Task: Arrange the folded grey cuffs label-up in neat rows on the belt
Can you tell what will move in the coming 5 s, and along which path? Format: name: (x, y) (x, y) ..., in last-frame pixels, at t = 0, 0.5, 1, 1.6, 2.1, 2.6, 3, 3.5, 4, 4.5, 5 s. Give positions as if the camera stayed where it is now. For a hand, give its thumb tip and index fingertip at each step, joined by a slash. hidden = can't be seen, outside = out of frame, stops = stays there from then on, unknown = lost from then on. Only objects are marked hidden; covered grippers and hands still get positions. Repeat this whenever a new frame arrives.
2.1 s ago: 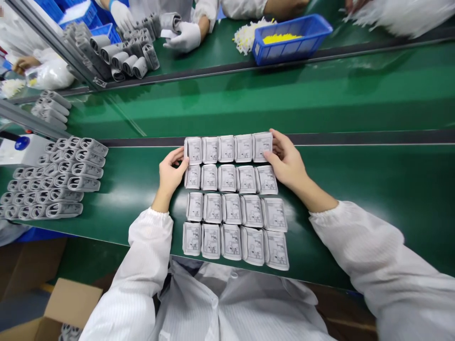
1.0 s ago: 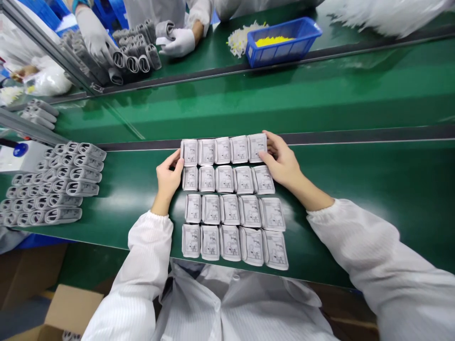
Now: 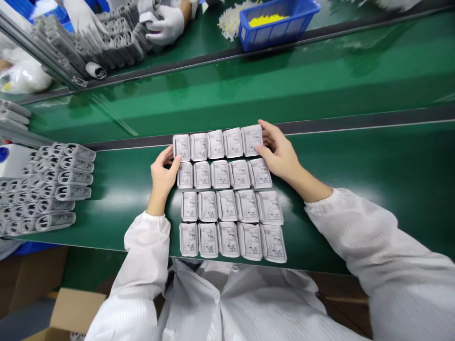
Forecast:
folded grey cuff: (199, 146) (199, 145) (198, 144) (203, 147) (208, 146) (105, 200) (74, 216) (71, 207) stops
bunch of three folded grey cuffs: (233, 142) (233, 142) (234, 142) (245, 143) (245, 139) (248, 145) (244, 150) (247, 144) (225, 143) (229, 144) (225, 142)
left hand: (179, 154)/(174, 145) (180, 153)/(174, 143) (181, 153)/(174, 143) (194, 156)/(191, 135) (205, 153)/(193, 122) (101, 197)/(99, 190) (84, 209)/(70, 215) (154, 180)/(147, 171) (184, 153)/(181, 138) (182, 151)/(179, 141) (185, 150)/(181, 136)
right hand: (253, 146)/(254, 120) (252, 146)/(254, 121) (250, 147)/(254, 121) (203, 159)/(201, 140) (203, 160)/(198, 124) (211, 167)/(208, 120) (231, 161)/(229, 131) (261, 154)/(268, 133) (238, 153)/(242, 131) stops

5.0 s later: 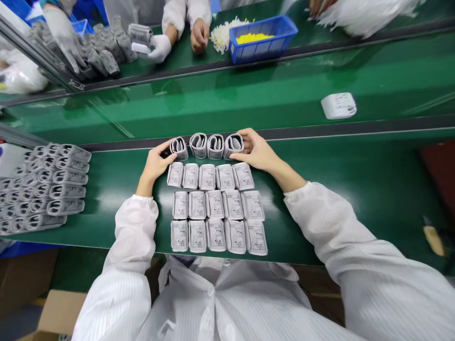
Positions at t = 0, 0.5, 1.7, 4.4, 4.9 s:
right hand: (228, 158)/(234, 138) (227, 155)/(226, 133) (234, 148)/(235, 132) unknown

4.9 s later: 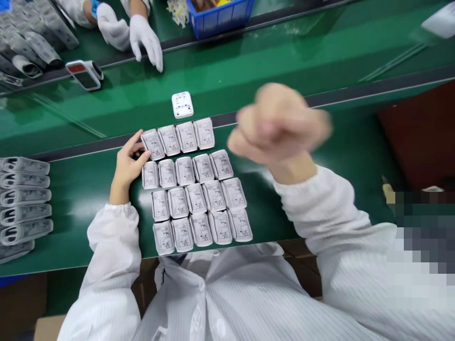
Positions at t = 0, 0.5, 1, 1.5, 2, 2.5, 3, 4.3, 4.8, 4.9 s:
left hand: (151, 152)/(141, 132) (151, 153)/(143, 133) (150, 152)/(143, 133) (149, 153)/(142, 132) (149, 152)/(142, 132) (149, 151)/(142, 132) (151, 153)/(140, 132) (134, 168)/(142, 172) (138, 168)/(147, 170) (140, 169)/(148, 171)
right hand: (227, 109)/(224, 118) (203, 129)/(208, 129) (203, 124)/(207, 128) (205, 122)/(205, 126) (206, 120)/(204, 125) (206, 120)/(204, 126) (205, 129)/(204, 126) (217, 155)/(225, 157) stops

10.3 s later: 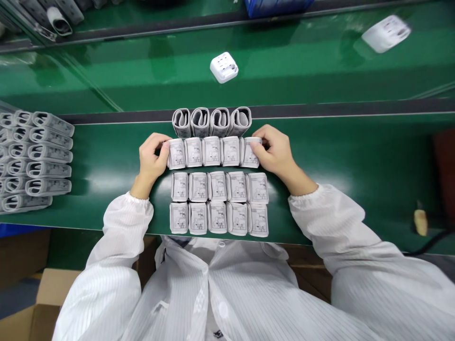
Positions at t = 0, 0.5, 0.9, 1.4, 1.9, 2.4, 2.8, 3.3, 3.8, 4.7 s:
left hand: (169, 142)/(172, 144) (168, 141)/(170, 141) stops
right hand: (248, 141)/(255, 146) (258, 142)/(258, 146) (258, 140)/(257, 146) (259, 139)/(258, 146) (259, 139)/(257, 146) (258, 139)/(257, 145) (258, 140)/(257, 146) (262, 137)/(261, 144) stops

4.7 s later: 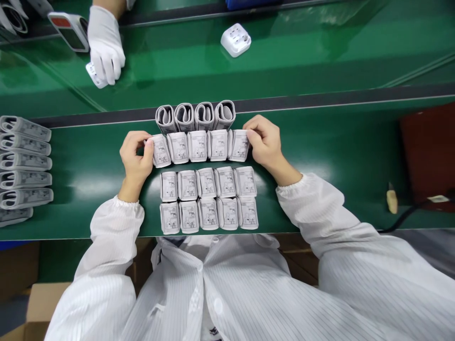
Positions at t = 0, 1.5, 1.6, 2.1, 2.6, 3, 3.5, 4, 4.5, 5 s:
row of five folded grey cuffs: (198, 146) (198, 145) (199, 144) (197, 144) (197, 137) stops
row of five folded grey cuffs: (206, 183) (206, 183) (206, 183) (206, 183) (203, 181) (201, 170) (204, 168) stops
left hand: (150, 141)/(152, 141) (151, 140)/(152, 141) (151, 140)/(152, 141) (158, 146)/(150, 142) (166, 174)/(165, 170) (167, 161)/(158, 166) (164, 159)/(165, 165) (158, 155)/(163, 165) stops
right hand: (247, 130)/(247, 138) (248, 128)/(244, 137) (250, 127)/(244, 137) (237, 136)/(241, 137) (236, 166)/(242, 166) (236, 154)/(244, 161) (244, 154)/(251, 161) stops

